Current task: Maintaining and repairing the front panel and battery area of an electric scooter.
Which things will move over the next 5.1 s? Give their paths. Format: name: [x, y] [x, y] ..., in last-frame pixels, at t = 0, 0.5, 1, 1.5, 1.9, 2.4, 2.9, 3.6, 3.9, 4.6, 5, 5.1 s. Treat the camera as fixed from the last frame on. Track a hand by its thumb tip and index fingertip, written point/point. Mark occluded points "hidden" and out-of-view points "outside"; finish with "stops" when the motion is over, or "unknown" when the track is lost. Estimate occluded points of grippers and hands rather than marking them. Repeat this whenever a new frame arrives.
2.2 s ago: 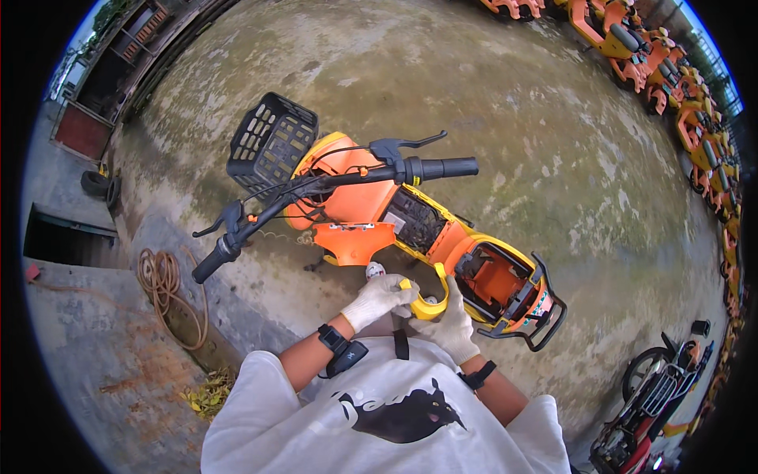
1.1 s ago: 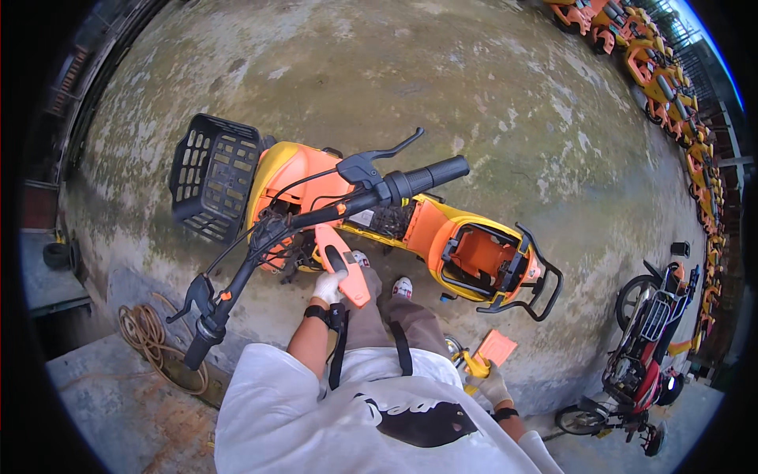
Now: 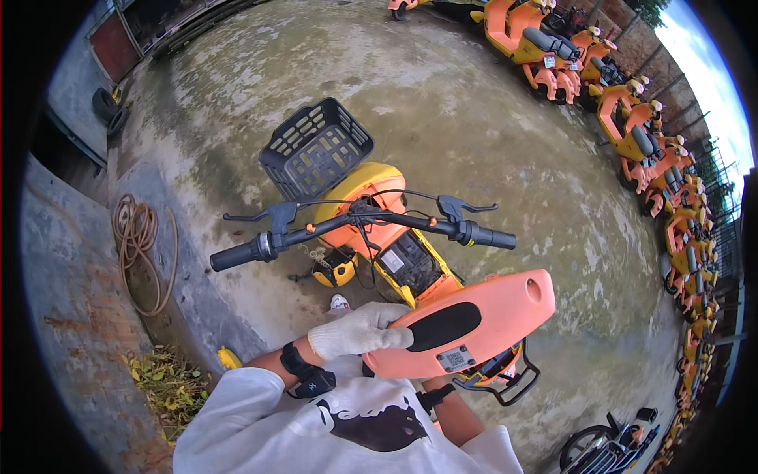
yellow U-shaped plastic trim piece: [425, 351] [411, 333] [419, 388] [437, 408] [477, 401] [498, 419] [507, 403] [485, 407] [457, 418] [443, 421] [447, 419] [465, 412]
orange handlebar cover with black oval display: [459, 325] [397, 280] [371, 233] [405, 261] [427, 274] [434, 279] [442, 277] [437, 277] [422, 283] [409, 285] [407, 270] [396, 268]
left hand: [409, 339]/[417, 331] [358, 288]/[364, 284] [339, 254]/[349, 241] [366, 265]/[373, 257] [388, 275]/[387, 271] [408, 279]/[405, 274] [426, 277]/[425, 272] [426, 276]/[418, 271] [413, 278]/[401, 273] [407, 281]/[403, 279] [404, 265]/[399, 266] [393, 262]/[388, 264]
right hand: [392, 362]/[405, 331] [406, 342]/[437, 325] [406, 394]/[428, 396] [436, 404]/[435, 404] [492, 414]/[478, 403] [503, 434]/[500, 414] [519, 418]/[510, 397] [495, 424]/[481, 404] [465, 436]/[456, 418] [454, 438]/[441, 427] [459, 434]/[444, 423] [478, 427]/[463, 414]

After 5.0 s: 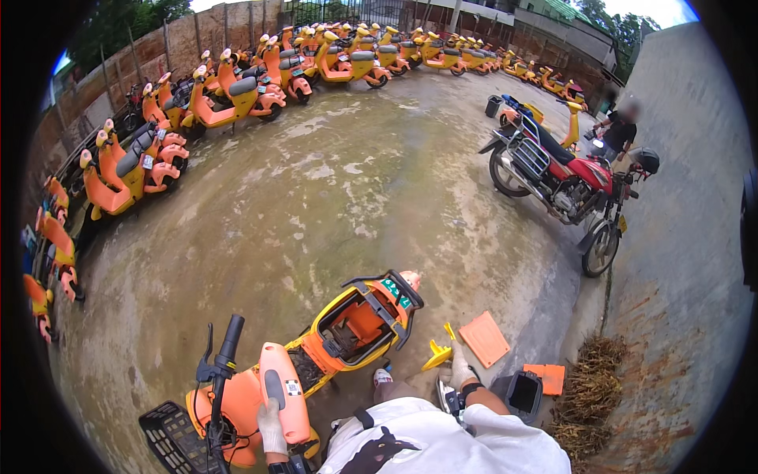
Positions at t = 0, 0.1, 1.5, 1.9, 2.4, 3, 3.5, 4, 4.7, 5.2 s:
yellow U-shaped plastic trim piece: [438, 354] [428, 341] [441, 364] [372, 365] [325, 405] [271, 444] [219, 412] [244, 424] [240, 429] [244, 434]
orange handlebar cover with black oval display: [283, 392] [281, 401] [285, 383] [292, 392] [289, 417] [277, 417] [279, 426] [286, 431] [292, 439] [303, 439]
left hand: [273, 400]/[276, 402] [271, 409]/[275, 411] [278, 406]/[277, 398] [288, 421]/[288, 421] [293, 443]/[302, 442] [278, 447]/[284, 444] [278, 462]/[279, 459] [283, 466]/[285, 465] outside outside
right hand: [455, 340]/[443, 356] [447, 326]/[430, 342] [441, 354]/[437, 364] [370, 376]/[366, 345] [310, 404]/[307, 415] [265, 444]/[245, 416] [253, 429]/[226, 400] [252, 437]/[226, 404] [253, 438]/[221, 412] [258, 443]/[225, 418]

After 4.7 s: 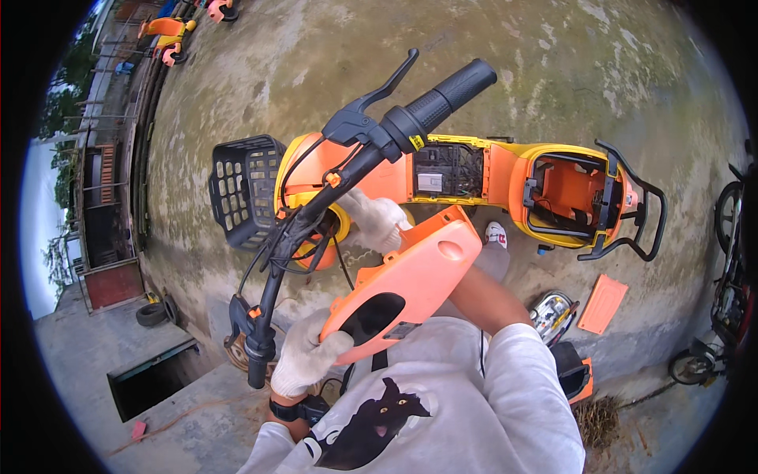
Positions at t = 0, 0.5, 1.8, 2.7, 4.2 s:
yellow U-shaped plastic trim piece: [340, 222] [341, 229] [332, 227] [348, 184] hidden
orange handlebar cover with black oval display: [400, 293] [413, 302] [409, 292] [347, 270] [386, 282]
left hand: [347, 338]/[338, 332] [355, 350]/[349, 337] [339, 348]/[336, 329] [325, 335]/[342, 302] [345, 329]/[349, 321]
right hand: [348, 239]/[330, 189] [348, 248]/[330, 197] [322, 240]/[322, 208] [340, 232]/[336, 192] [408, 201]/[396, 188]

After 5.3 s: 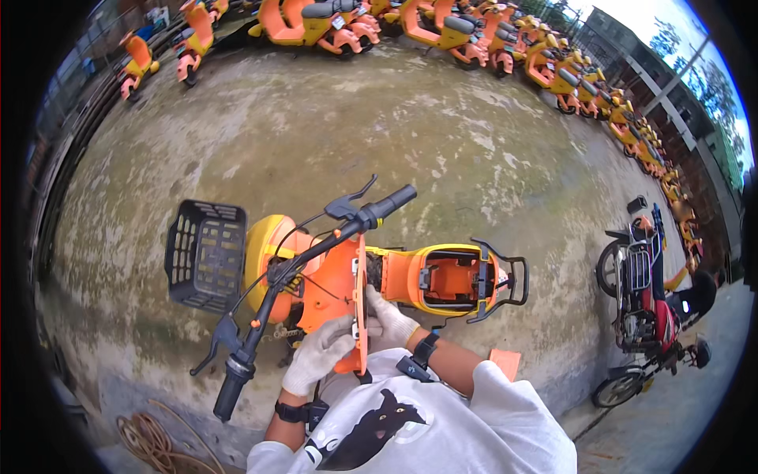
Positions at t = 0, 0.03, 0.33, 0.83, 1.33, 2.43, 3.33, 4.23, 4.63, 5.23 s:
yellow U-shaped plastic trim piece: hidden hidden [291, 323] [281, 256] stops
orange handlebar cover with black oval display: [345, 301] [345, 305] [354, 313] [362, 316] [349, 317] [304, 343] [332, 334] [342, 322] [335, 307] [303, 312]
left hand: [348, 338]/[347, 322] [348, 339]/[346, 325] [278, 337]/[263, 333] [274, 290]/[251, 282] [272, 324]/[261, 319] [299, 383]/[288, 375] [313, 385]/[307, 368] [326, 353]/[314, 342] [318, 344]/[303, 331] [259, 362]/[222, 337]
right hand: [369, 288]/[349, 302] [371, 288]/[350, 306] [374, 287]/[358, 304] [378, 286]/[369, 303] [366, 291]/[351, 304] [324, 291]/[313, 295] [306, 294]/[300, 291] [374, 291]/[364, 288] [359, 292]/[343, 289] [341, 277]/[337, 296]

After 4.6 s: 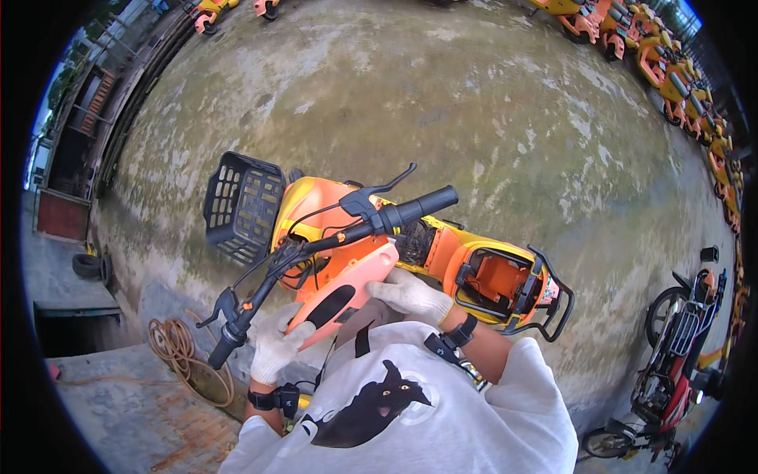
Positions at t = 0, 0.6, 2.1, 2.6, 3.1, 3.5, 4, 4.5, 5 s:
orange handlebar cover with black oval display: [341, 295] [302, 298] [308, 277] [309, 284] [315, 271] [318, 266] [312, 258] stops
left hand: [310, 328]/[304, 309] [251, 331]/[219, 308] [261, 335]/[256, 322] [265, 343]/[227, 305] [281, 341]/[235, 310] [298, 345]/[249, 323] [309, 313]/[270, 266] [305, 307]/[263, 264] [299, 295]/[268, 268]
right hand: [368, 289]/[360, 275] [352, 271]/[350, 282] [333, 275]/[335, 265] [354, 257]/[354, 278] [357, 260]/[357, 252] [340, 257]/[344, 253] [330, 265]/[334, 271] [424, 298]/[417, 272] [470, 361]/[472, 356]

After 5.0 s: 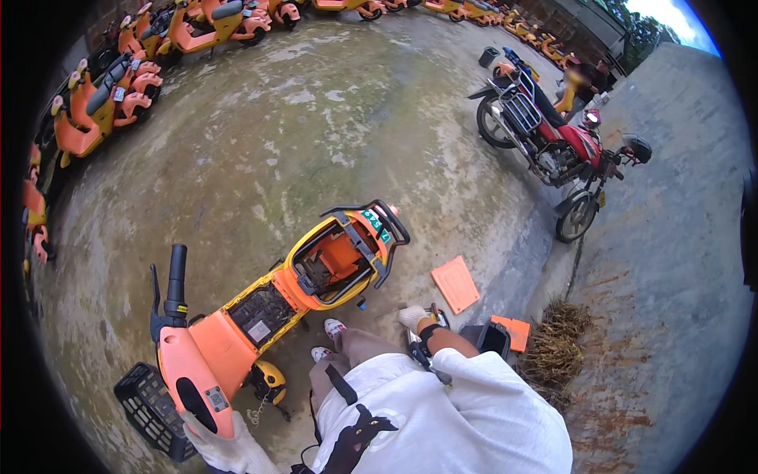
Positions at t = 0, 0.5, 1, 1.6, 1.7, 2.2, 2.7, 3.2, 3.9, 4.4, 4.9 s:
orange handlebar cover with black oval display: [195, 382] [195, 375] [196, 374] [194, 368] [198, 378] [206, 375] [239, 377] [246, 362] [205, 373] [224, 365] [238, 367]
left hand: [222, 413]/[182, 412] [226, 400]/[181, 400] [220, 392]/[182, 402] [228, 407]/[186, 412] [238, 412]/[194, 423] [245, 395]/[195, 406] [272, 399]/[240, 404] [279, 388]/[265, 387] [245, 392]/[228, 388] [252, 389]/[241, 397] [263, 391]/[254, 400]
right hand: [404, 320]/[401, 316] [411, 329]/[409, 322] [413, 318]/[409, 310] [404, 313]/[398, 307] [399, 309]/[394, 304] [380, 295]/[375, 297] [404, 284]/[399, 282] [416, 299]/[412, 291] [362, 344]/[351, 345] [373, 352]/[358, 342] [442, 351]/[440, 347]

